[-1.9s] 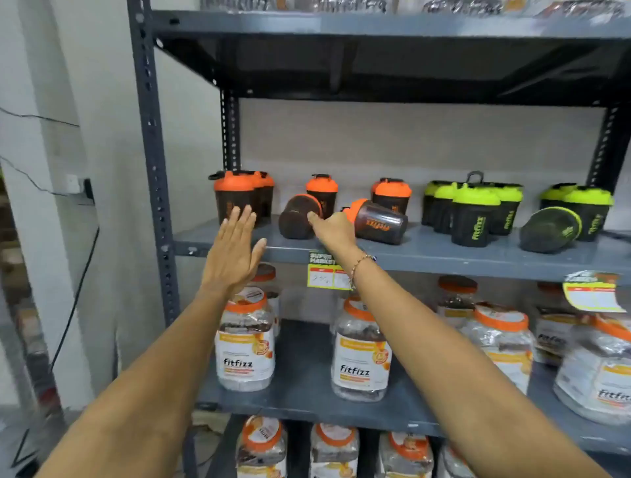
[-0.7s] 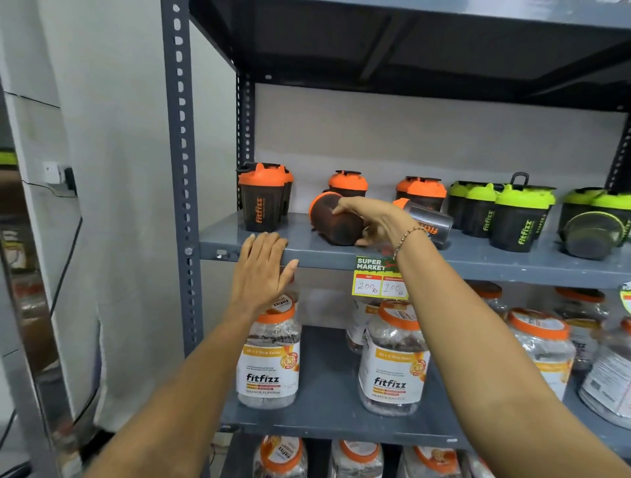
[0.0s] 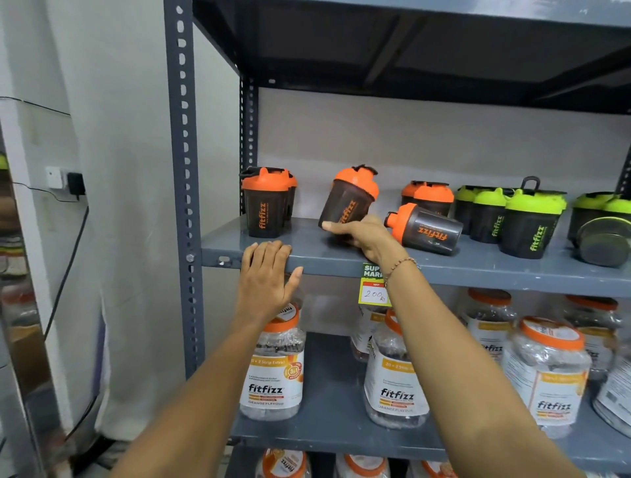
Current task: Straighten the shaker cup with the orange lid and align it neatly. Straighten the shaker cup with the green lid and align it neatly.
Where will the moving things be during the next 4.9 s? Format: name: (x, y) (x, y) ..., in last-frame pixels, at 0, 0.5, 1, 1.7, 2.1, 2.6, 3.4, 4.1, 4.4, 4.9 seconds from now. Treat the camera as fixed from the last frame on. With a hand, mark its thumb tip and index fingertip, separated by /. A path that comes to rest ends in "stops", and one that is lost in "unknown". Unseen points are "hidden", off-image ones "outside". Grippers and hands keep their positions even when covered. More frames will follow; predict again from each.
orange-lid shaker cup with black loop: (349, 200) (330, 207) (325, 209) stops
orange-lid translucent shaker cup: (425, 230) (425, 230) (423, 229) (427, 228) (435, 205) (415, 216) stops
green-lid shaker cup: (604, 241) (604, 241) (604, 241) (604, 241) (604, 241) (604, 241) (604, 241) (602, 242) (603, 241) (629, 226)
left hand: (297, 266)/(284, 250) (296, 266)/(282, 250) (367, 268)/(360, 255) (388, 270)/(375, 258) (388, 270)/(374, 257) (388, 271)/(374, 258) (534, 285)/(512, 272) (576, 285)/(549, 272) stops
right hand: (321, 226)/(333, 221) (309, 240)/(338, 223) (438, 217)/(443, 204) (437, 233)/(439, 230) (418, 233)/(422, 223) (410, 250)/(416, 235) (605, 238)/(593, 232) (614, 230)/(614, 242) (619, 227)/(619, 236) outside/(621, 231)

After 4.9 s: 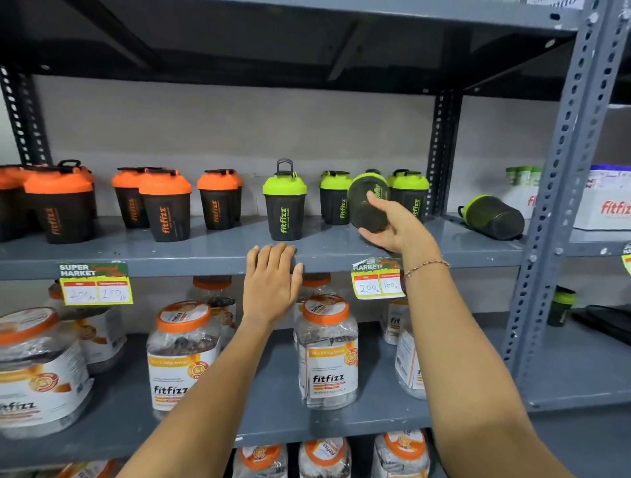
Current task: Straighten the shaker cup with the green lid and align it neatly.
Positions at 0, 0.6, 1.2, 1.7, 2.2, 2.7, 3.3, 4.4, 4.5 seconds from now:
green-lid shaker cup with black loop: (493, 217) (493, 217) (493, 217) (487, 218) (479, 217) (443, 217) (455, 215) (431, 205) (431, 204)
left hand: (295, 263)/(287, 252) (294, 261)/(286, 252) (364, 260)/(349, 250) (363, 256)/(338, 251) stops
right hand: (362, 196)/(364, 205) (348, 224)/(369, 218) (353, 233)/(368, 226) (462, 209)/(480, 197) (489, 215)/(499, 205) (468, 198)/(480, 210) (460, 218)/(478, 217) (438, 235)/(436, 218) (439, 234)/(438, 217)

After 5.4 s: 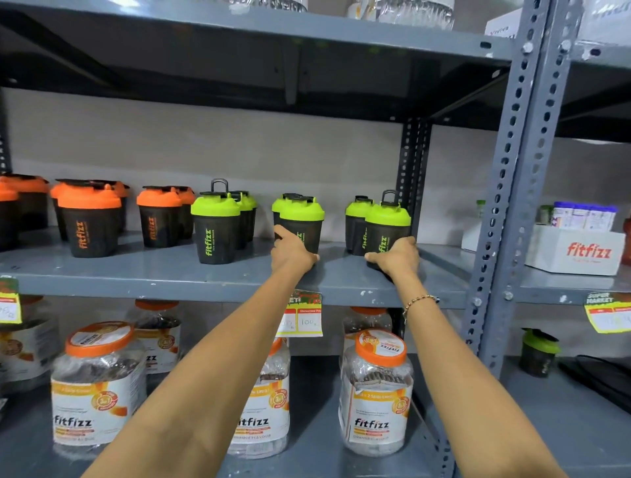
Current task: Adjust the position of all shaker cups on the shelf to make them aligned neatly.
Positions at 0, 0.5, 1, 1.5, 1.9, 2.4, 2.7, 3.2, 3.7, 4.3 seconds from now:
orange-lid translucent shaker cup: (91, 221) (91, 221) (91, 221) (91, 221) (91, 221) (91, 221) (82, 217) (92, 218) (129, 217) (126, 218)
green-lid shaker cup: (302, 230) (285, 228) stops
green-lid shaker cup with black loop: (386, 236) (368, 234) (365, 233) (366, 233) (366, 234) (373, 234) stops
left hand: (319, 256)/(281, 234) (302, 261)/(264, 243) (298, 259)/(266, 245) (297, 259)/(265, 245) (300, 260)/(265, 246) (161, 244)/(155, 240) (92, 246)/(33, 221) (104, 245)/(66, 229) (136, 246)/(110, 234) (135, 249)/(112, 236)
right hand: (366, 256)/(406, 246) (348, 260)/(379, 251) (347, 261)/(373, 252) (350, 260)/(378, 251) (347, 264)/(384, 253) (236, 253)/(248, 243) (185, 248)/(241, 235) (191, 251)/(234, 241) (191, 251)/(231, 242) (185, 248)/(229, 241)

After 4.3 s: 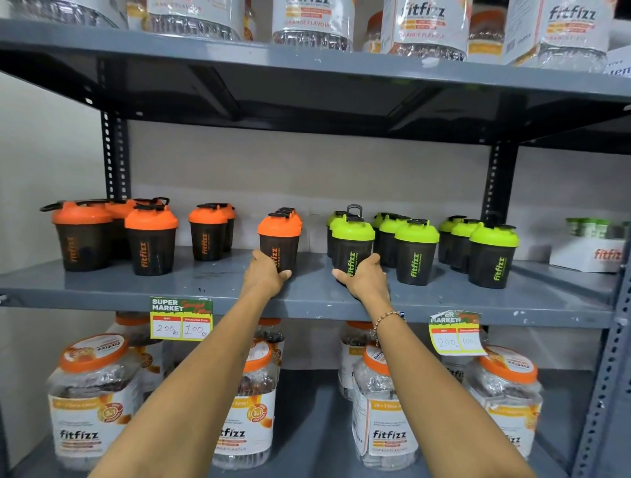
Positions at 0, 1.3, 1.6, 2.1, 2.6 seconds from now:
orange-lid shaker cup with black loop: (152, 239) (167, 239) (185, 239) (175, 240) (180, 236)
orange-lid translucent shaker cup: (280, 242) (255, 245) (255, 245) (255, 245) (269, 243)
orange-lid dark shaker cup: (84, 237) (87, 233) (88, 232) (71, 234) (74, 235)
left hand: (288, 271)/(263, 259) (99, 264)/(64, 247) (97, 263)/(66, 248) (102, 271)/(60, 252) (194, 267)/(161, 251)
right hand: (334, 270)/(368, 263) (132, 266)/(183, 246) (155, 266)/(200, 250) (182, 258)/(223, 249) (245, 270)/(301, 257)

